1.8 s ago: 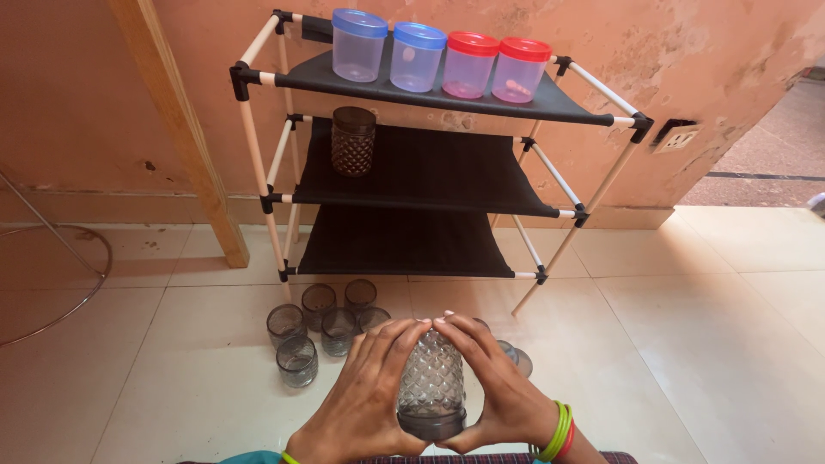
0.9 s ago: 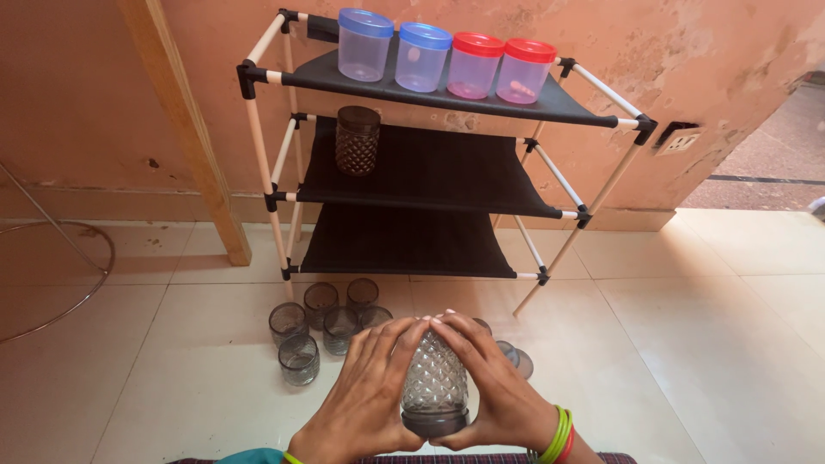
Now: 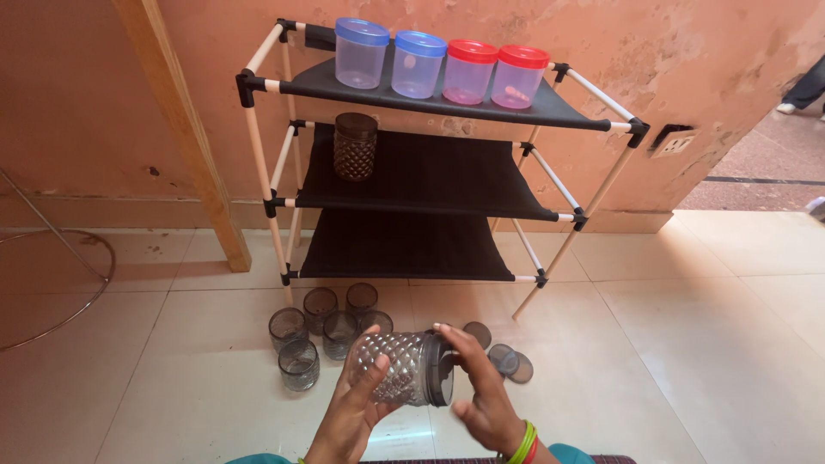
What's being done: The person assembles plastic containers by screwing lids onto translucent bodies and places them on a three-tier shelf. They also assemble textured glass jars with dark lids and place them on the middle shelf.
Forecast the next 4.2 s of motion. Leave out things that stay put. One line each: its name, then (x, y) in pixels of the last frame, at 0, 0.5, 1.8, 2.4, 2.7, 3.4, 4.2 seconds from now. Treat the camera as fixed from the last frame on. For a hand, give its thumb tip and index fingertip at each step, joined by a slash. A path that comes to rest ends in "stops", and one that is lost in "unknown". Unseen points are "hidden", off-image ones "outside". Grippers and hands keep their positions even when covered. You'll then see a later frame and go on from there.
textured glass jar with dark lid: (404, 369) (413, 370) (418, 382) (427, 392) stops
left hand: (381, 358)/(375, 328) (375, 360)/(388, 357) (399, 399)/(382, 353) (370, 364)/(398, 359) (367, 357)/(393, 353) (378, 361)/(394, 356) (409, 387)/(389, 352)
right hand: (453, 403)/(445, 325) (428, 393)/(456, 320) (479, 349)/(439, 336) (479, 410)/(464, 350) (466, 410)/(461, 344) (462, 416)/(458, 347) (480, 391)/(459, 345)

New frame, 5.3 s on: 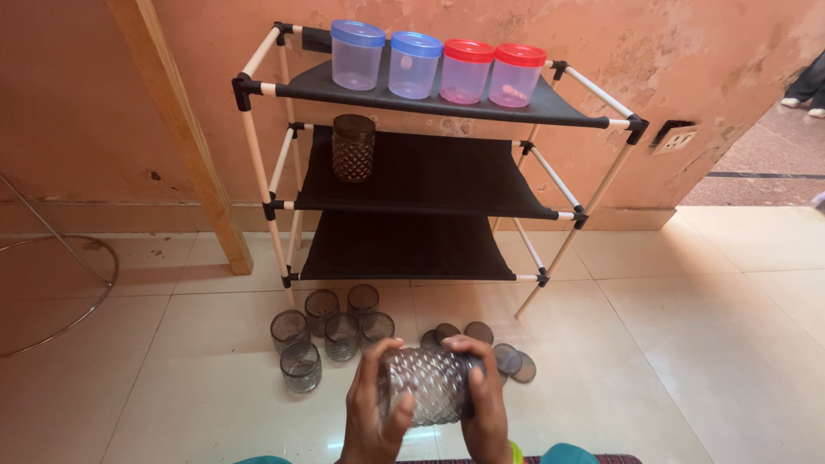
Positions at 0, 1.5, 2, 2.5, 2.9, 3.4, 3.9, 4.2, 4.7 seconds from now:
left hand: (405, 390)/(395, 342) (418, 399)/(398, 342) (417, 412)/(397, 346) (379, 362)/(398, 342) (409, 386)/(389, 336) (427, 404)/(398, 338) (402, 377)/(389, 337) (394, 378)/(384, 331) (412, 400)/(392, 333)
right hand: (481, 370)/(458, 348) (467, 349)/(442, 343) (468, 352)/(442, 344) (457, 392)/(452, 354) (461, 363)/(449, 340) (463, 347)/(435, 344) (474, 357)/(452, 335) (454, 357)/(443, 336) (460, 344)/(430, 341)

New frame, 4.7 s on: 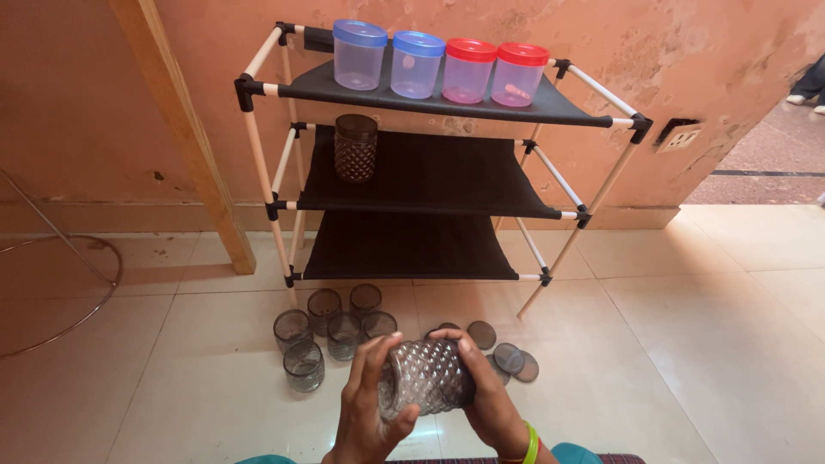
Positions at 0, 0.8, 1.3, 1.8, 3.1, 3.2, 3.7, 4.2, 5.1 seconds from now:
left hand: (415, 401)/(396, 334) (405, 391)/(385, 332) (417, 409)/(391, 339) (399, 386)/(382, 339) (401, 401)/(382, 339) (417, 418)/(393, 343) (402, 403)/(380, 337) (384, 372)/(397, 341) (425, 402)/(396, 330)
right hand: (463, 344)/(434, 341) (463, 363)/(446, 335) (466, 351)/(436, 344) (468, 370)/(452, 334) (467, 358)/(442, 336) (468, 354)/(439, 343) (472, 359)/(445, 338) (444, 411)/(455, 350) (475, 348)/(446, 334)

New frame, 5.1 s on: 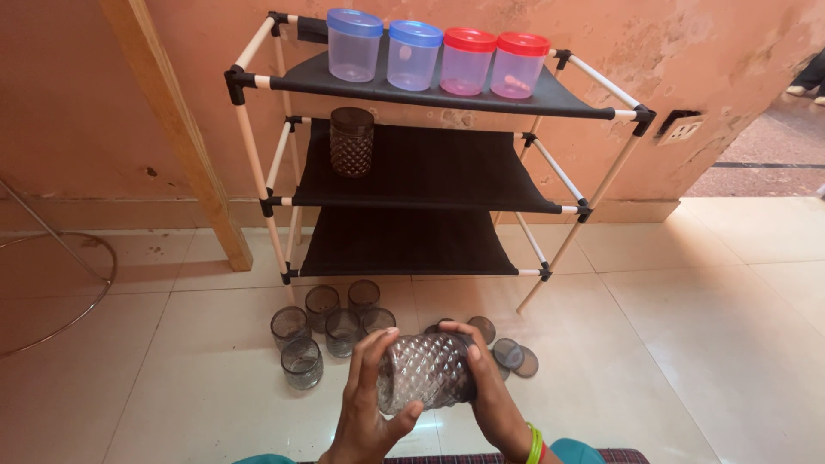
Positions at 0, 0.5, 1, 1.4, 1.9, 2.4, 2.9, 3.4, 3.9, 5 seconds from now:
textured glass jar with dark lid: (427, 371) (420, 359) (413, 334) (412, 283) (420, 167) (401, 154) (400, 158) (399, 150) stops
left hand: (422, 401)/(392, 328) (414, 384)/(380, 315) (407, 351)/(376, 299) (392, 295)/(368, 276) (404, 176)/(389, 149) (406, 167)/(376, 139) (406, 172)/(375, 146) (404, 174)/(374, 142) (393, 298)/(376, 261) (332, 400)/(304, 365)
right hand: (473, 346)/(444, 331) (466, 330)/(436, 319) (454, 330)/(447, 276) (409, 301)/(429, 257) (413, 176)/(432, 146) (400, 159)/(416, 132) (398, 164)/(409, 139) (415, 166)/(435, 137) (426, 272)/(428, 255) (417, 404)/(419, 384)

